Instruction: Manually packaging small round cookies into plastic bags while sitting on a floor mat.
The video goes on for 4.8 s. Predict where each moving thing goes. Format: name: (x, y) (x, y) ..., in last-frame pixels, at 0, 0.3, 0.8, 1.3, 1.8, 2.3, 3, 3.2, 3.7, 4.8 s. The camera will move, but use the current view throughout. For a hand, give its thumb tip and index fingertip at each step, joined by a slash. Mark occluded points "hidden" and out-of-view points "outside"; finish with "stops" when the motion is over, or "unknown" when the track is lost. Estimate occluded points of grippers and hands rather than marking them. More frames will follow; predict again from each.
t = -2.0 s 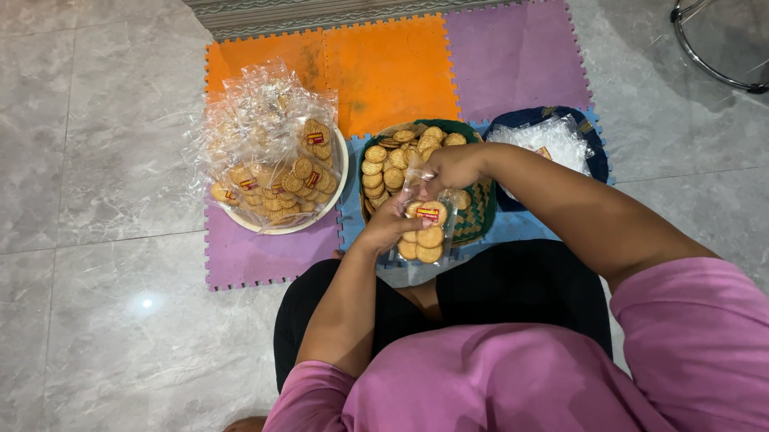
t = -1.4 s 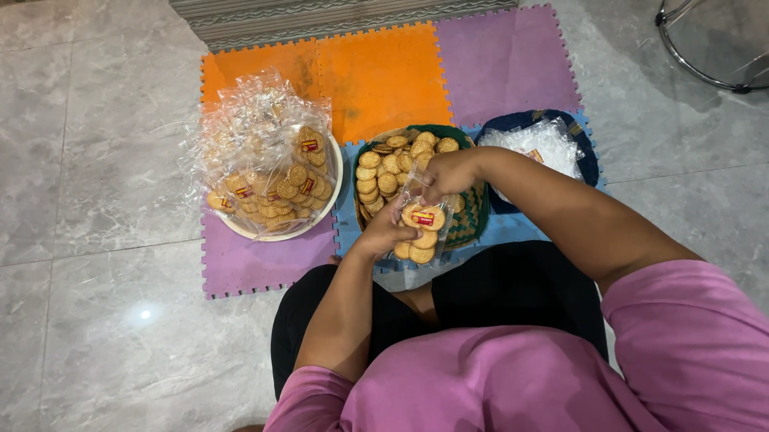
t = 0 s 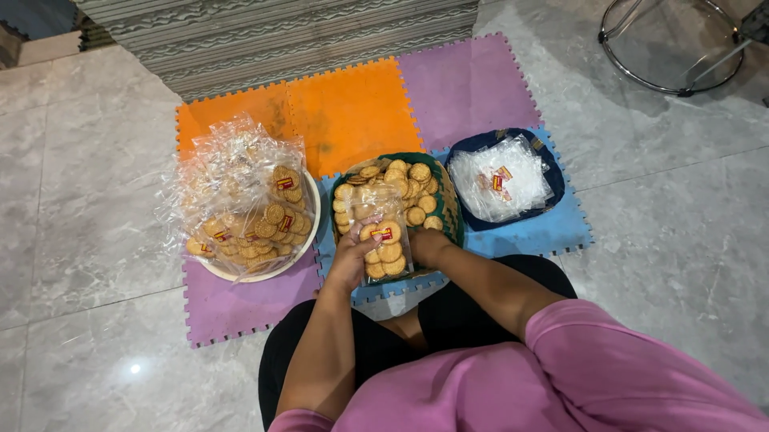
clear plastic bag of cookies with red label: (382, 235) (380, 233) (385, 240) (397, 248) (394, 255) (396, 254) (370, 232) (372, 234) (382, 237) (393, 249)
small round cookie: hidden hidden (435, 178) (416, 184) (402, 221) (391, 235) (356, 222) (358, 222) (370, 226) (388, 238)
left hand: (381, 237)/(376, 219) (374, 236)/(368, 219) (388, 247)/(384, 225) (401, 256)/(402, 227) (400, 259)/(402, 234) (402, 257)/(400, 239) (360, 225)/(364, 220) (363, 228)/(365, 222) (382, 237)/(377, 226) (399, 255)/(394, 240)
right hand: (407, 247)/(412, 247) (412, 242)/(406, 236) (439, 185)/(439, 164) (422, 185)/(421, 168) (409, 217)/(404, 214) (400, 235)/(403, 225) (426, 223)/(431, 222) (429, 235)/(427, 230) (431, 237)/(419, 229) (405, 208)/(397, 205)

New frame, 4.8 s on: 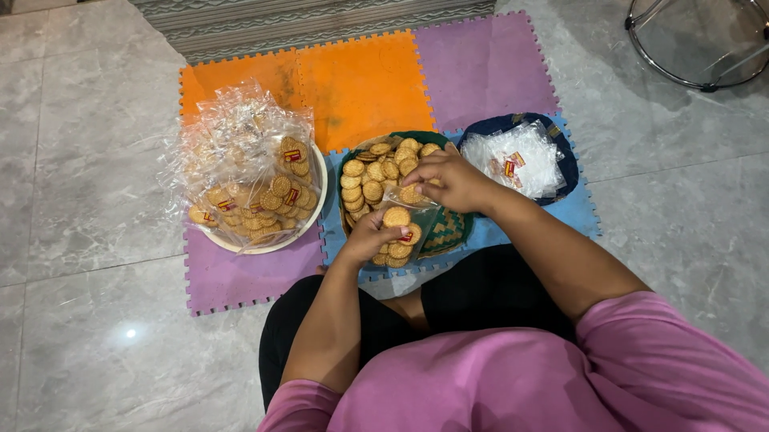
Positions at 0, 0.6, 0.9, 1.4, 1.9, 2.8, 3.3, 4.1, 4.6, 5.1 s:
clear plastic bag of cookies with red label: (401, 229) (399, 233) (399, 233) (401, 231) (399, 229) (400, 239) (413, 232) (414, 241) stops
small round cookie: (411, 193) (415, 216) (416, 218) (415, 215) (409, 216) hidden hidden hidden hidden hidden
left hand: (407, 236)/(403, 221) (405, 235)/(403, 215) (405, 235)/(401, 210) (407, 235)/(401, 208) (408, 232)/(398, 208) (410, 230)/(403, 212) (401, 209)/(400, 209) (391, 207)/(394, 208) (400, 211)/(403, 213) (387, 206)/(393, 209)
right hand: (418, 188)/(409, 184) (408, 213)/(416, 210) (409, 216)/(413, 208) (407, 212)/(405, 210) (402, 210)/(401, 206) (402, 215)/(405, 207) (406, 198)/(420, 178) (414, 204)/(409, 204) (404, 209)/(409, 208) (413, 201)/(418, 207)

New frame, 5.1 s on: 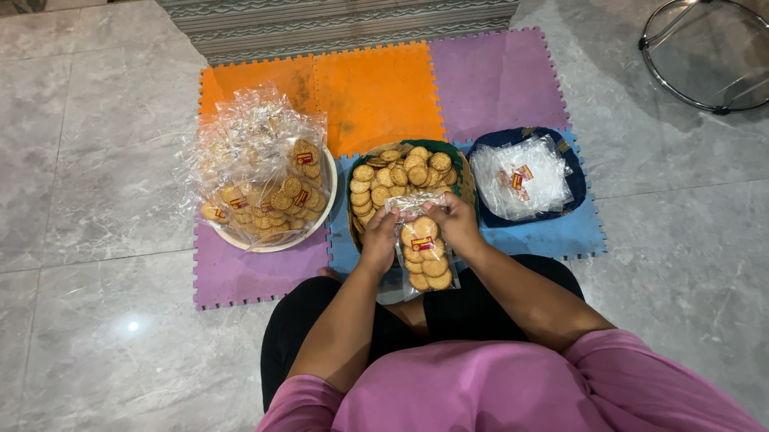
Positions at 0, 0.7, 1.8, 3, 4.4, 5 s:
clear plastic bag of cookies with red label: (423, 245) (429, 253) (426, 245) (423, 218) (253, 146) (253, 137)
left hand: (395, 207)/(401, 211) (418, 221)/(416, 219) (397, 210)/(397, 217) (417, 236)/(411, 216) (243, 149)/(240, 127) (266, 165)/(250, 135)
right hand: (421, 203)/(425, 209) (415, 218)/(427, 220) (433, 200)/(437, 210) (460, 192)/(454, 189) (491, 176)/(511, 160) (489, 189)/(491, 191)

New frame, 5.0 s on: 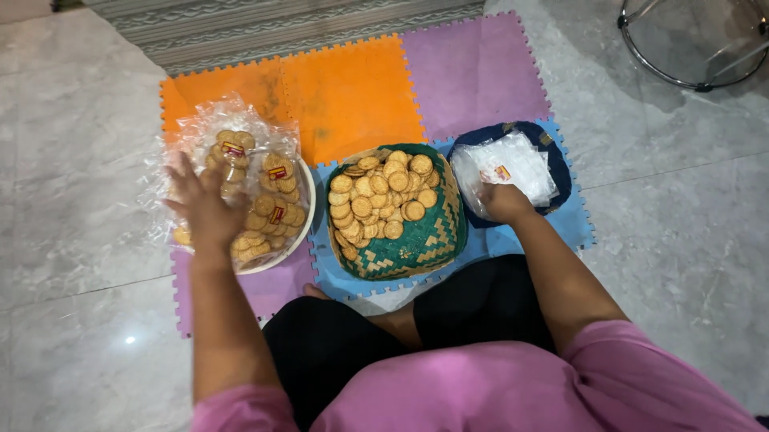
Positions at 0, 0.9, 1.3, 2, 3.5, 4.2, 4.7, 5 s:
clear plastic bag with red label: (499, 175) (392, 258) (377, 278) (388, 291) (332, 257) (336, 254) (369, 266) (385, 274)
left hand: (243, 193)/(223, 161) (402, 236)/(370, 208) (336, 234)/(389, 216) (370, 250)/(402, 241) (290, 219)/(333, 192) (292, 223)/(331, 197) (346, 224)/(384, 215) (367, 232)/(405, 222)
right hand: (480, 192)/(483, 193) (410, 264)/(402, 244) (404, 239)/(398, 211) (403, 260)/(409, 251) (395, 213)/(391, 214) (377, 237)/(372, 230) (425, 194)/(429, 172) (415, 205)/(416, 184)

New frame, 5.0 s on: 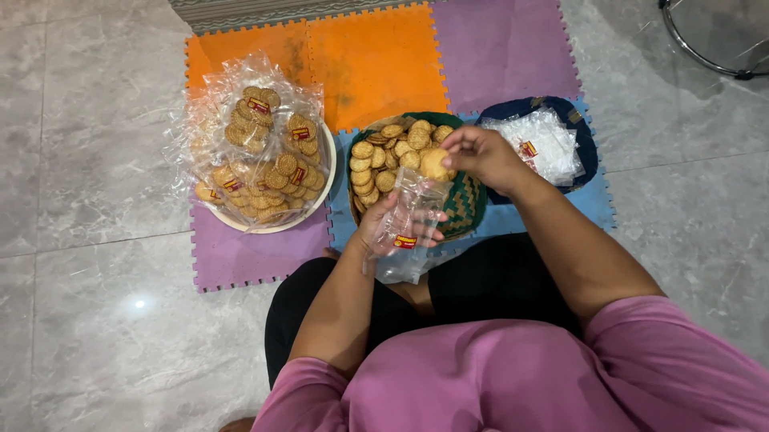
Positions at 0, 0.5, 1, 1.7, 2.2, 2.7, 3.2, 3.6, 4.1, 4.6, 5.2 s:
clear plastic bag with red label: (407, 233) (417, 239) (409, 214) (411, 153) (415, 159) (417, 163) (431, 179) (431, 169) (429, 171) (429, 174) (423, 187)
small round cookie: (437, 166) (432, 178) (406, 248) (381, 176) (383, 181) (386, 180) (394, 186) (395, 169) (392, 171) (395, 169) (391, 175)
small round cookie: hidden hidden hidden hidden hidden (484, 133) (457, 184) (424, 177) (420, 178) (419, 180) (411, 194)
left hand: (391, 193)/(428, 185) (400, 192)/(443, 198) (367, 174)/(426, 173) (394, 189)/(396, 181) (396, 194)/(395, 189) (399, 193)/(398, 190) (412, 198)/(414, 198) (398, 185)/(404, 185) (389, 179)/(391, 170) stops
right hand: (441, 167)/(443, 145) (447, 181)/(438, 171) (434, 190)/(440, 184) (452, 166)/(456, 174) (451, 185)/(454, 168) (488, 133)/(503, 120) (465, 198)/(452, 171) (466, 187)/(450, 158) (433, 195)/(435, 169) (439, 187)/(436, 168) (438, 196)/(427, 188)

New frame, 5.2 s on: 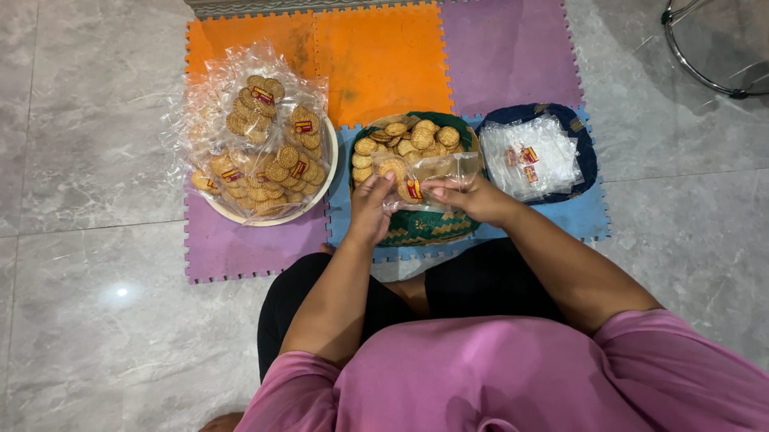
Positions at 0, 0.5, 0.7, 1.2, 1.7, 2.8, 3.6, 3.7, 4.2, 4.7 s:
clear plastic bag with red label: (423, 184) (417, 171) (420, 169) (428, 180) (428, 182) (424, 194) (431, 205) (429, 208) (429, 204) (426, 176)
small round cookie: (392, 170) (380, 168) (380, 168) (391, 171) (389, 172) (388, 180) (395, 214) (395, 222) (399, 229) (386, 175)
small round cookie: (411, 191) (405, 181) (407, 179) (417, 186) (410, 181) (402, 204) (420, 222) (420, 227) (418, 230) (396, 194)
left hand: (388, 175)/(390, 170) (382, 171)/(386, 167) (381, 169)/(385, 164) (387, 173)/(391, 175) (388, 171)/(394, 173) (397, 188)/(397, 179) (383, 182)/(418, 182) (404, 203)/(418, 191) (419, 222)/(419, 199) (395, 181)/(393, 172)
right hand: (438, 194)/(427, 185) (444, 187)/(431, 164) (461, 186)/(444, 155) (446, 191)/(433, 177) (435, 198)/(428, 173) (446, 215)/(422, 179) (449, 200)/(445, 197) (446, 207)/(445, 201) (444, 196)/(451, 186) (458, 160)/(455, 169)

